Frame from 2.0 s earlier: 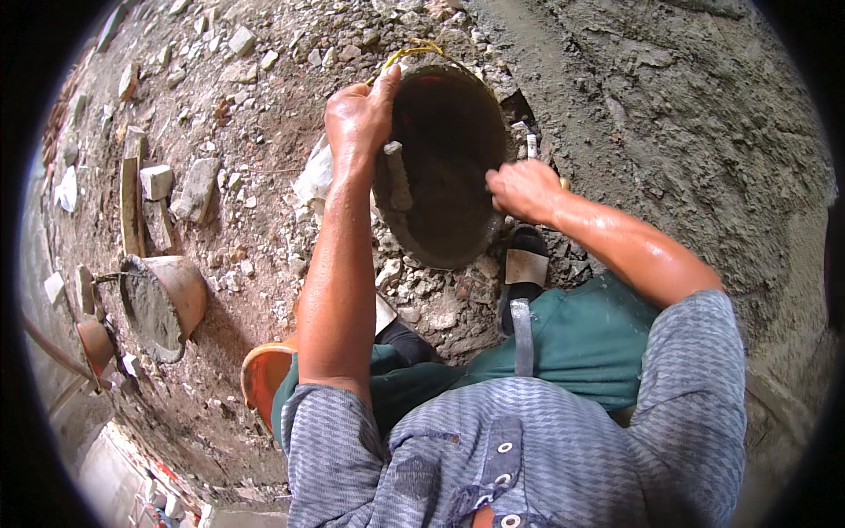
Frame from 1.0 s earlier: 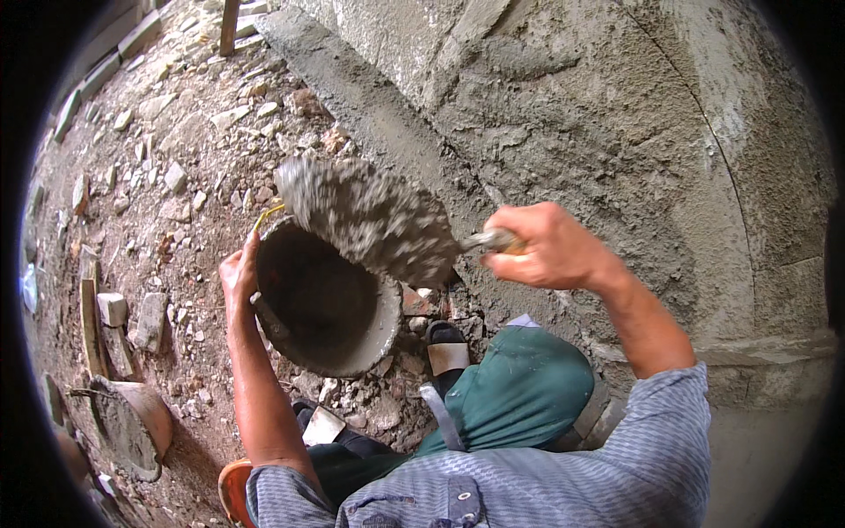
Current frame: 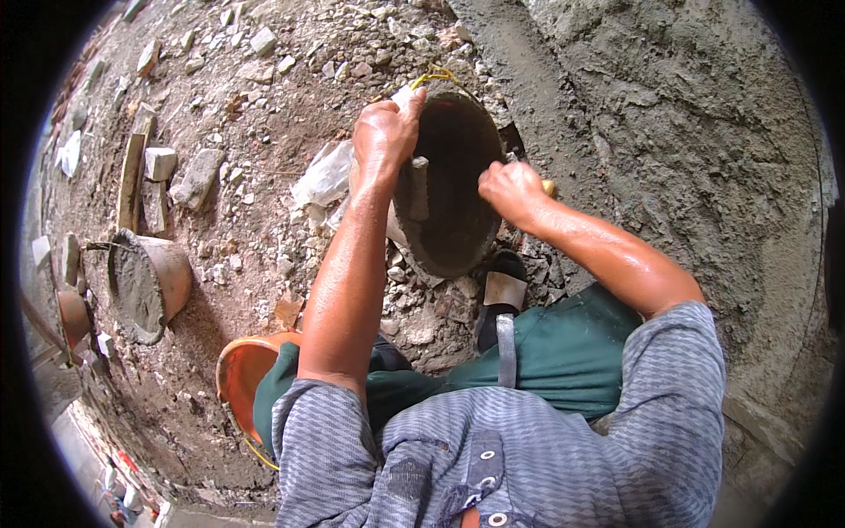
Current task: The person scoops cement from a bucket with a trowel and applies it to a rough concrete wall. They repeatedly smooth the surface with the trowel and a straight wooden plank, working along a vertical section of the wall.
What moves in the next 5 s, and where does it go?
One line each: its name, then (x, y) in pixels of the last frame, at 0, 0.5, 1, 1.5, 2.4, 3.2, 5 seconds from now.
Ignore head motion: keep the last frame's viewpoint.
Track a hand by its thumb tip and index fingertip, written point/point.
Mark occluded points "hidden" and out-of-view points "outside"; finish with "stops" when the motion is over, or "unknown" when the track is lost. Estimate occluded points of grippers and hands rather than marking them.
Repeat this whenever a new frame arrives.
steel trowel with wooden handle: (481, 185) (446, 197) (591, 89) (676, 116) (746, 83) (474, 170) (514, 162)
cement-coated bucket with yellow handle: (442, 182) (418, 178) (419, 178) (425, 176) (412, 178) (409, 180) (457, 183)
left hand: (422, 94)/(401, 126) (370, 95)/(366, 128) (358, 98)/(352, 133) (369, 92)/(363, 128) (352, 97)/(349, 132) (357, 95)/(350, 131) (429, 109)/(401, 142)
right hand: (500, 193)/(498, 188) (494, 225)/(500, 214) (635, 142)/(627, 140) (690, 144)/(692, 147) (772, 156)/(771, 148) (503, 216)/(516, 214) (527, 188)/(532, 175)

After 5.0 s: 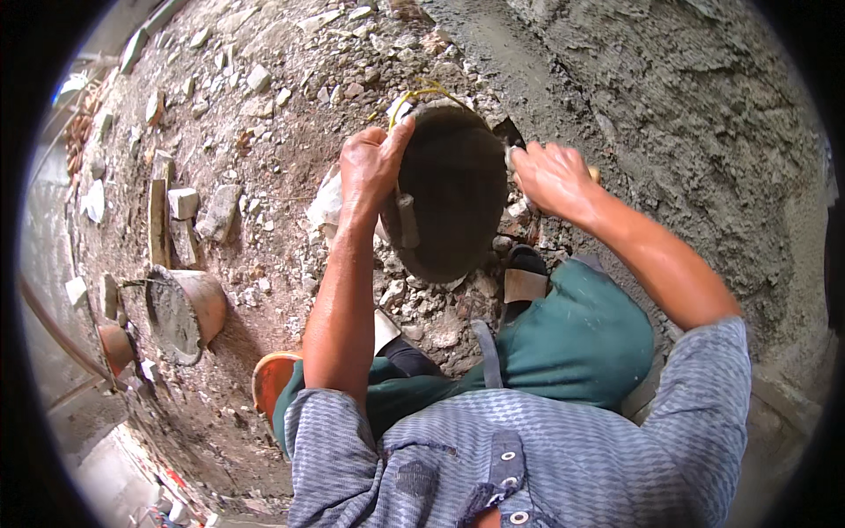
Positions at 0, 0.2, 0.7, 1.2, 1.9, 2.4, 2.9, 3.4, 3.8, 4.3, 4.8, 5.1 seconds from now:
steel trowel with wooden handle: (504, 158) (495, 160) (427, 162) (437, 5) outside hidden hidden hidden hidden hidden hidden hidden
cement-coated bucket with yellow handle: (445, 189) (452, 152) (417, 77) (290, 167) (245, 133) hidden hidden (84, 230) (127, 371) hidden hidden hidden
left hand: (405, 122)/(386, 159) (407, 85)/(388, 129) (288, 61)/(297, 117) (182, 206)/(214, 245) (108, 154)/(148, 227) unknown
right hand: (521, 182)/(526, 169) (510, 178)/(515, 175) (492, 196)/(498, 178) (643, 54)/(620, 44) unknown

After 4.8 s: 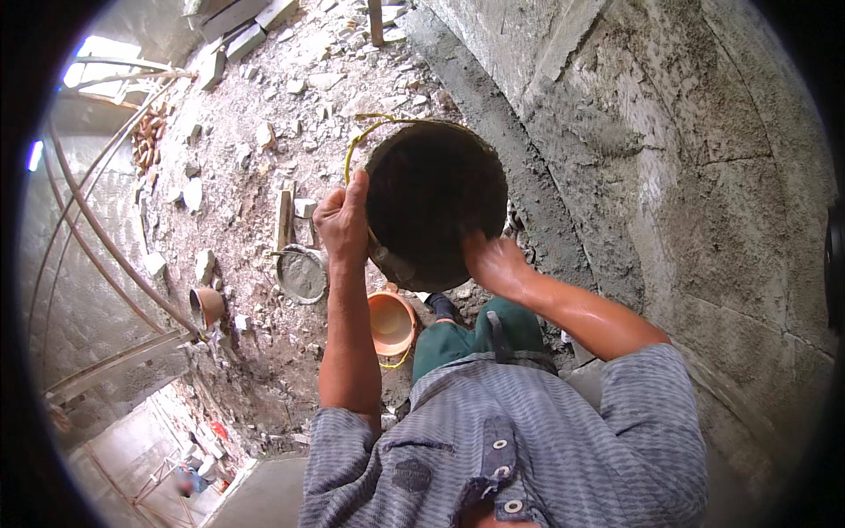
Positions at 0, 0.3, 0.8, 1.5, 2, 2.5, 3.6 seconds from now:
steel trowel with wooden handle: (456, 222) (447, 225) (432, 231) (410, 240) (422, 236) (702, 224) (421, 254)
cement-coated bucket with yellow handle: (433, 205) (433, 199) (425, 208) (430, 202) (383, 243) (382, 289) (424, 203)
left hand: (359, 177)/(357, 212) (381, 175)/(376, 213) (368, 188)/(363, 225) (341, 193)/(341, 233) (319, 244)/(330, 245) (344, 271)/(356, 287) (346, 210)/(352, 245)
right hand: (479, 249)/(475, 230) (472, 243)/(472, 230) (484, 260)/(483, 247) (443, 268)/(451, 258) (467, 278)/(475, 263) (700, 247)/(698, 243) (459, 295)/(454, 269)

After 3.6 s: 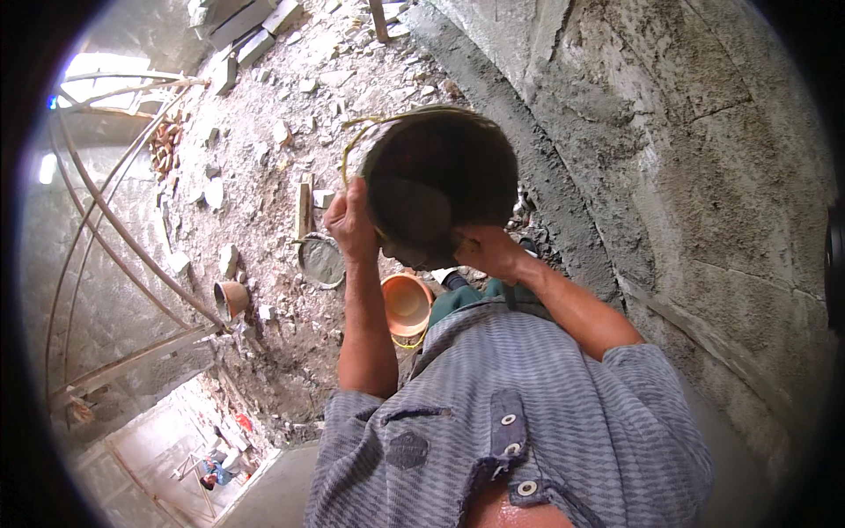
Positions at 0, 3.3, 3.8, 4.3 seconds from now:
steel trowel with wooden handle: (425, 220) hidden (304, 248) (336, 257)
cement-coated bucket with yellow handle: (436, 185) (305, 325) stops
cement-coated bucket with yellow handle: (322, 260) (322, 260) (322, 260) (348, 255)
left hand: (354, 180)/(360, 211) (413, 33)/(415, 21) (381, 58)/(380, 48) (359, 27)/(356, 22)
right hand: (461, 256)/(457, 234) (293, 213)/(285, 236) (294, 269)/(293, 264) (331, 266)/(326, 262)

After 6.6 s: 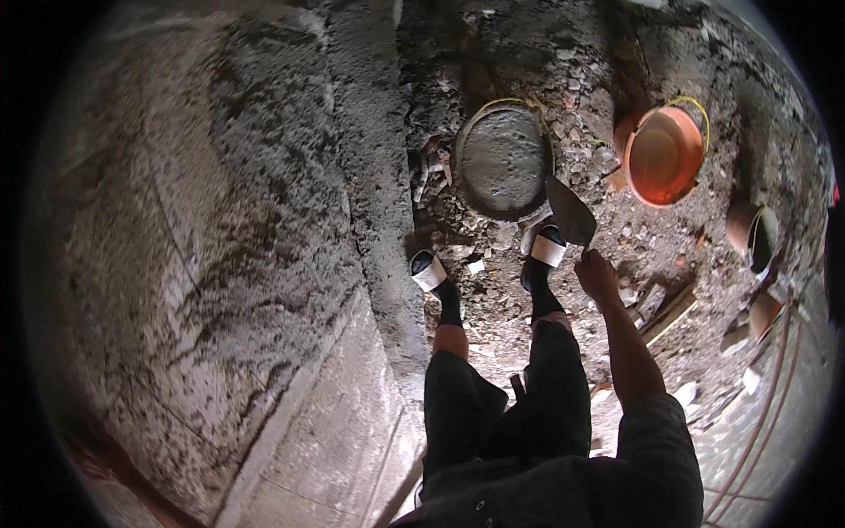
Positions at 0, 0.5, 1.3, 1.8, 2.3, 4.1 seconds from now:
steel trowel with wooden handle: (574, 222) (505, 182) (499, 137) (334, 270) (502, 181) (501, 181)
right hand: (579, 262)/(585, 259) (501, 207)/(506, 207) (458, 195)/(465, 194) (354, 327)/(360, 312) (488, 202)/(495, 203) (485, 215)/(488, 215)

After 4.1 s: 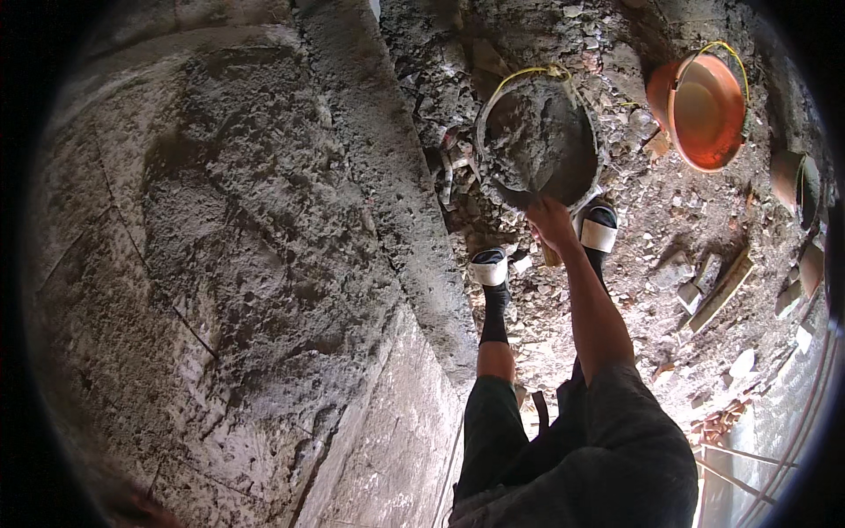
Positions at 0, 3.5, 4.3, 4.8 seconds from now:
steel trowel with wooden handle: (541, 169) (536, 172) (148, 231) (571, 189)
right hand: (530, 211)/(532, 210) (534, 217)/(535, 217) (174, 290)/(175, 277) (568, 221)/(580, 214)

